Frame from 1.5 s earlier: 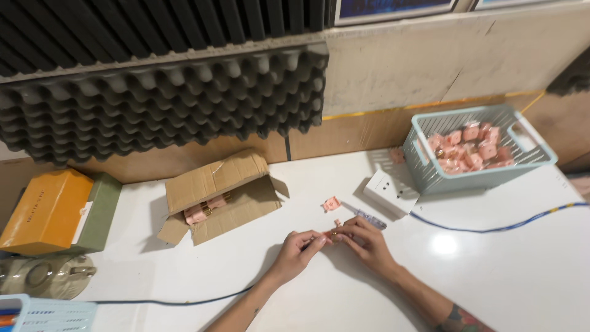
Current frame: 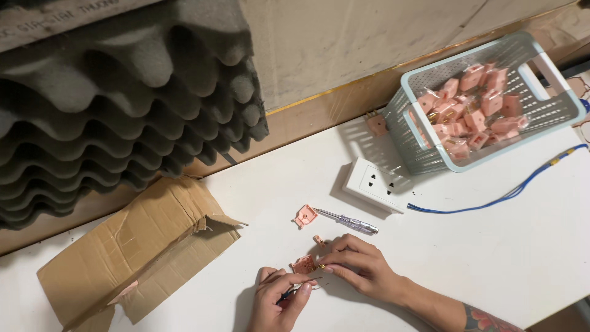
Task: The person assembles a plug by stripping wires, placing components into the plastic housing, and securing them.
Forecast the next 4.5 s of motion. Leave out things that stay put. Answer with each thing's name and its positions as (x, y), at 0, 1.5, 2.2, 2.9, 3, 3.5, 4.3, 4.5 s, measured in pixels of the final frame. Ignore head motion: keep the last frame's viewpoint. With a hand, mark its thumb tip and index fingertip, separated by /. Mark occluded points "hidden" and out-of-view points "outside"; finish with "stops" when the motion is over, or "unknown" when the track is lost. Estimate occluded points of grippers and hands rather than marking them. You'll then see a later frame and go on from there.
dark blue cable with stripped end: (288, 295) outside (286, 304) outside outside outside outside outside
brass plug pin: (321, 267) (320, 283) (320, 281) (321, 279) (320, 279) (317, 279) (325, 269) (330, 267)
left hand: (307, 286)/(316, 284) (310, 297)/(318, 291) (309, 292)/(317, 288) (308, 290)/(317, 291) (308, 289)/(315, 287) (316, 294)/(318, 287) (304, 284)/(310, 278) (302, 286)/(307, 282)
right hand: (330, 268)/(320, 261) (328, 283)/(317, 275) (327, 285)/(317, 277) (328, 282)/(320, 273) (329, 281)/(324, 273) (321, 279)/(316, 275) (327, 269)/(325, 261) (332, 267)/(328, 258)

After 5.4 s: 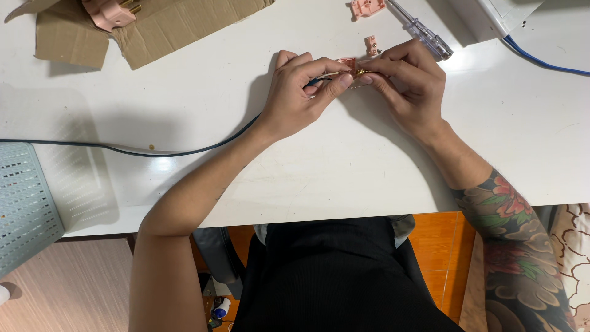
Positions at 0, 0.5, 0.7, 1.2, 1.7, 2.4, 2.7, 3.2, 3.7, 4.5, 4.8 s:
brass plug pin: (360, 71) (358, 79) (364, 73) (370, 69) (374, 73) (372, 70) (371, 78) (374, 75) (374, 72) (377, 70) (378, 70)
left hand: (346, 79)/(349, 69) (348, 82)/(350, 71) (345, 73)/(349, 78) (341, 75)/(344, 78) (346, 79)/(349, 80) (344, 77)/(350, 74) (353, 78)/(349, 73) (355, 78)/(353, 72) (386, 130)/(400, 95) (370, 89)/(377, 34) (350, 55)/(353, 43)
right hand: (365, 73)/(364, 63) (361, 79)/(358, 67) (368, 72)/(365, 63) (374, 67)/(372, 58) (381, 66)/(374, 64) (377, 69)/(374, 60) (374, 76)/(371, 69) (374, 74)/(372, 70) (372, 73)/(369, 66) (378, 76)/(378, 73) (380, 72)/(376, 68)

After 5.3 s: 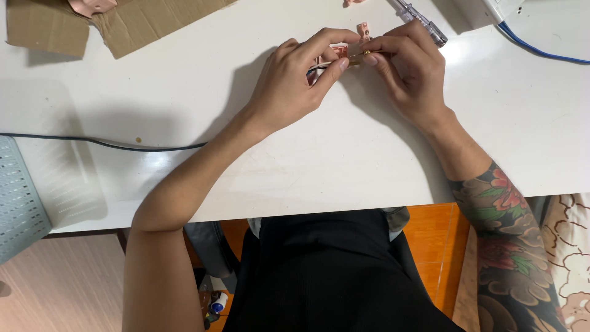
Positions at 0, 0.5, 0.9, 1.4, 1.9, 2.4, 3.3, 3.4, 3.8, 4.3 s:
dark blue cable with stripped end: (152, 148) (148, 153) (141, 154) (137, 156) (129, 165) (113, 173) (135, 161) stops
brass plug pin: (367, 53) (369, 52) (364, 53) (367, 53) (364, 62) (374, 67) (387, 69) (387, 69) (385, 77) (383, 87)
clear-handled tester screwdriver: (418, 20) (418, 20) (418, 20) (418, 20) (418, 20) (418, 20) (418, 20) (418, 20) (412, 10) outside
left hand: (344, 61)/(353, 42) (346, 61)/(356, 40) (344, 58)/(353, 37) (346, 62)/(358, 36) (354, 68)/(358, 65) (359, 74)/(362, 64) (362, 80)/(367, 67) (361, 78)/(366, 68) (349, 55)/(346, 49) (332, 47)/(345, 19)
right hand: (370, 53)/(367, 46) (372, 48)/(369, 37) (371, 49)/(367, 40) (371, 53)/(368, 43) (376, 59)/(364, 47) (376, 66)/(372, 58) (381, 68)/(376, 64) (381, 66)/(376, 61) (369, 54)/(363, 44) (375, 49)/(372, 43)

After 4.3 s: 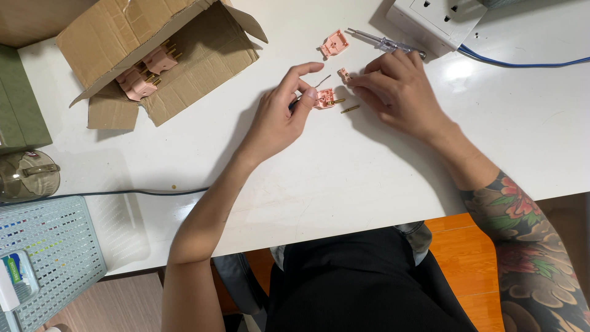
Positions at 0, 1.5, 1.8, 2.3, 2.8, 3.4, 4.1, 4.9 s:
left hand: (314, 92)/(321, 70) (344, 114)/(345, 109) (345, 116)/(344, 112) (342, 109)/(344, 108) (337, 106)/(339, 103) (336, 106)/(339, 104) (336, 106)/(338, 106) (333, 103)/(335, 98)
right hand: (355, 86)/(351, 83) (349, 107)/(349, 104) (349, 109)/(351, 107) (346, 106)/(350, 100) (348, 104)/(349, 100) (349, 103)/(348, 96) (349, 105)/(347, 95) (348, 116)/(350, 102)

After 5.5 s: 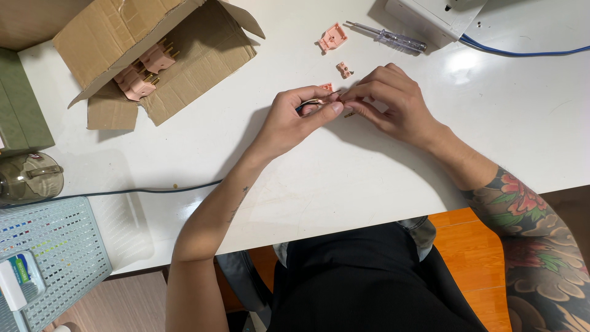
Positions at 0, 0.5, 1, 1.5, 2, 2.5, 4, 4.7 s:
pink plug housing base: (325, 89) (325, 89) (325, 89) (325, 89) (325, 89) (314, 97) hidden (326, 89)
left hand: (341, 107)/(342, 101) (318, 94)/(327, 72) (330, 121)/(338, 91) (329, 118)/(339, 95) (307, 100)/(314, 80) (316, 116)/(304, 61) (336, 98)/(331, 94) (336, 97)/(330, 96)
right hand: (341, 104)/(342, 97) (349, 97)/(348, 89) (340, 117)/(341, 110) (346, 109)/(353, 108) (367, 72)/(368, 72) (326, 100)/(328, 90) (342, 95)/(335, 90) (345, 96)/(340, 87)

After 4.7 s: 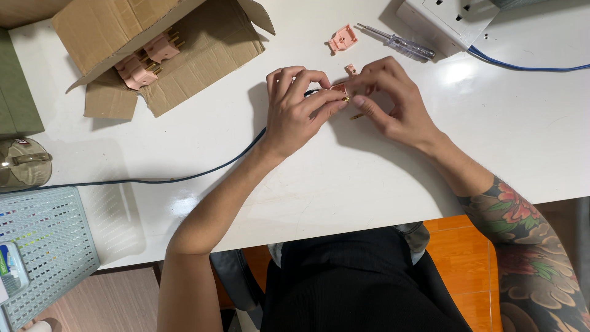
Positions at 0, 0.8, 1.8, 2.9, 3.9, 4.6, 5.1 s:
dark blue cable with stripped end: (171, 181) (173, 173) (170, 155) (169, 162) (172, 180) stops
brass plug pin: (346, 99) (342, 97) (344, 93) hidden hidden (365, 99) (361, 94)
left hand: (346, 98)/(340, 97) (339, 95)/(338, 94) (342, 95)/(337, 94) (326, 76)/(322, 96) (351, 108)/(357, 103) (345, 102)/(351, 109) (342, 98)/(347, 105)
right hand: (356, 98)/(350, 89) (350, 95)/(354, 85) (346, 102)/(346, 98) (357, 92)/(357, 86) (355, 110)/(355, 99) (369, 95)/(373, 90) (365, 96)/(367, 90)

